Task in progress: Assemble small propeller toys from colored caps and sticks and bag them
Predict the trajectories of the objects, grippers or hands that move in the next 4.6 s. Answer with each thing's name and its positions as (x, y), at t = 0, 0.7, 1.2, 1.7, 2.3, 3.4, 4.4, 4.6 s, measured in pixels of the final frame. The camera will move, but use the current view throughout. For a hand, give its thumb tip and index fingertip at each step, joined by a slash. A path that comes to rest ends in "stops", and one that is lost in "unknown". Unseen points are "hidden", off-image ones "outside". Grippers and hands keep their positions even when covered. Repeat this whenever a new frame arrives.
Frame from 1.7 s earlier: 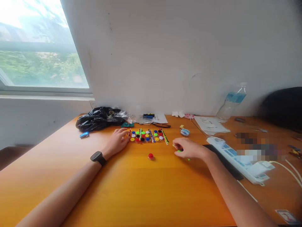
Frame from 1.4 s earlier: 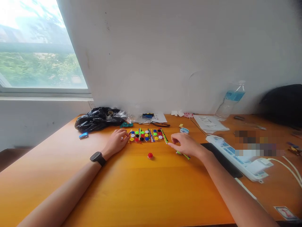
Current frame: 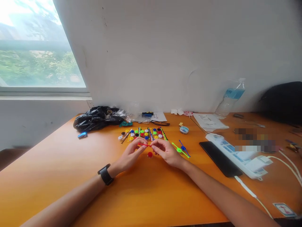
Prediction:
red propeller stick: (147, 146) (149, 151) stops
left hand: (146, 145)/(147, 148) (147, 152)/(151, 153) (148, 155)/(152, 157) (150, 160)/(151, 158) (136, 139)/(138, 137) (125, 135)/(127, 129) (122, 133)/(123, 131) (126, 135)/(128, 134)
right hand: (151, 147)/(150, 148) (155, 151)/(154, 152) (155, 153)/(154, 154) (154, 151)/(155, 153) (160, 136)/(161, 144) (158, 139)/(159, 148) stops

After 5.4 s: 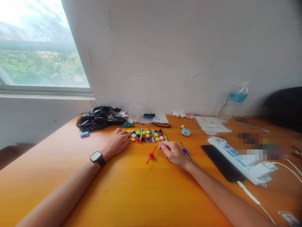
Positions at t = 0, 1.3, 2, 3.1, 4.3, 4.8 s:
red cap: (151, 156) (151, 156) (151, 156) (172, 153) (178, 153) (178, 153)
red propeller stick: (151, 155) (151, 155) (151, 155) (171, 155) (178, 153) (178, 153)
white cap: hidden hidden hidden (118, 134) (149, 157) (149, 156)
white propeller stick: hidden hidden hidden (121, 129) (147, 156) (149, 152)
left hand: (131, 138)/(134, 137) (132, 138)/(134, 137) (129, 136)/(131, 134) (123, 133)/(121, 135) (149, 159)/(148, 160) (151, 157)/(153, 154)
right hand: (160, 143)/(161, 152) (159, 146)/(160, 154) (158, 147)/(160, 155) (175, 157)/(174, 157) (149, 159)/(150, 157) (153, 154)/(151, 153)

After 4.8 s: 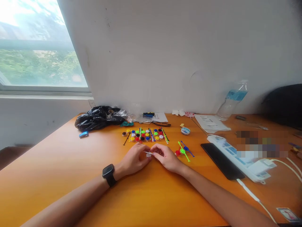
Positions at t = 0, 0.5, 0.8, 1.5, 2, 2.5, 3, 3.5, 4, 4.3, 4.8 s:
white propeller stick: (148, 152) (147, 154) (149, 154) (151, 154) (151, 155) (150, 155) (148, 156) (148, 159) stops
left hand: (150, 157)/(152, 154) (151, 155)/(150, 158) (150, 155)/(148, 159) (151, 157)/(147, 161) (151, 158)/(147, 162) (151, 156)/(149, 159) (151, 156)/(149, 154) (132, 134)/(134, 134) (123, 134)/(125, 130) (129, 136)/(131, 131) (128, 137)/(126, 137)
right hand: (152, 153)/(150, 153) (152, 153)/(151, 154) (152, 152)/(151, 153) (153, 153)/(151, 154) (152, 154)/(152, 155) (152, 154)/(152, 155) (153, 151)/(152, 150) (158, 143)/(158, 151) (155, 149)/(156, 153) (155, 150)/(155, 154) (154, 151)/(155, 156)

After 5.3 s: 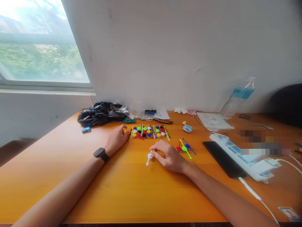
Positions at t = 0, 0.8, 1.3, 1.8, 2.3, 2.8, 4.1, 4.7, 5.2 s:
white cap: (150, 156) (151, 158) (168, 151) (181, 148) stops
white propeller stick: (150, 156) (148, 158) (167, 150) (179, 145) (181, 146) (183, 148) stops
black cap: hidden hidden hidden (122, 131) (130, 149) (151, 155) (153, 153) stops
black propeller stick: (129, 135) (129, 135) (129, 135) (129, 135) (129, 135) (131, 132) (145, 145) (153, 146) (151, 148)
left hand: (129, 131)/(127, 130) (130, 131)/(127, 131) (129, 132)/(127, 131) (122, 129)/(123, 129) (132, 154)/(130, 154) (132, 134)/(132, 134) (149, 145)/(145, 148) (150, 147)/(152, 147) (151, 150)/(154, 152)
right hand: (154, 152)/(151, 153) (152, 160)/(148, 160) (167, 150)/(164, 149) (180, 148)/(175, 145) (167, 142)/(167, 142) (155, 159)/(149, 150) (155, 152)/(152, 141) (157, 146)/(155, 147) (158, 148)/(158, 149)

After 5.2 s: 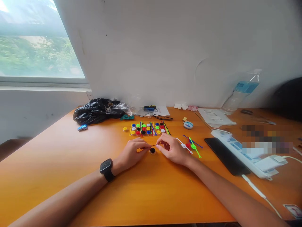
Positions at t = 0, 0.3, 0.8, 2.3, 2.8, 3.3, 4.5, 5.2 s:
black propeller stick: (151, 146) (149, 149) (152, 149) (150, 151) (150, 151) (150, 151) (146, 149) (167, 147)
yellow cap: (125, 129) (125, 129) (125, 129) (125, 129) (125, 129) hidden (127, 146) (136, 148)
yellow propeller stick: (130, 130) (130, 130) (130, 130) (130, 130) (130, 130) (129, 131) (129, 149) (151, 154)
left hand: (150, 148)/(153, 150) (151, 151)/(154, 151) (151, 153)/(153, 153) (139, 135)/(141, 130) (125, 130)/(127, 124) (128, 131)/(133, 131) (125, 145)/(124, 148) (143, 156)/(151, 152)
right hand: (158, 146)/(158, 147) (159, 149)/(159, 151) (156, 149)/(156, 152) (165, 130)/(161, 141) (165, 131)/(163, 141) (163, 133)/(162, 143) (151, 160)/(146, 156) (174, 146)/(172, 147)

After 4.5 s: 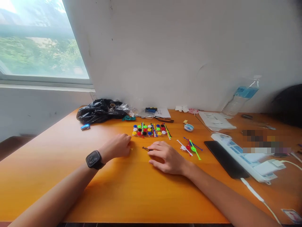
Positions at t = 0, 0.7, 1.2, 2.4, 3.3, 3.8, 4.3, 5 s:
black cap: (152, 151) hidden hidden (182, 146) (182, 146) (182, 146) (182, 146) hidden
black propeller stick: (148, 149) (168, 148) (184, 146) (184, 146) (184, 146) (184, 146) (184, 146) hidden
yellow cap: (129, 146) (138, 148) (145, 150) (154, 153) stops
yellow propeller stick: (131, 148) (153, 154) (157, 141) (155, 145) (155, 149) (155, 150) stops
left hand: (127, 145)/(126, 147) (145, 156)/(152, 153) (141, 152)/(148, 149) (150, 150)/(155, 145) (150, 152)/(151, 153) (151, 155)/(154, 155) (153, 158)/(153, 159) (147, 144)/(151, 141)
right hand: (152, 160)/(147, 156) (175, 147)/(173, 148) (161, 149)/(160, 150) (159, 147)/(154, 147) (157, 150)/(156, 149) (156, 150)/(156, 150) (157, 150)/(156, 151) (164, 134)/(163, 144)

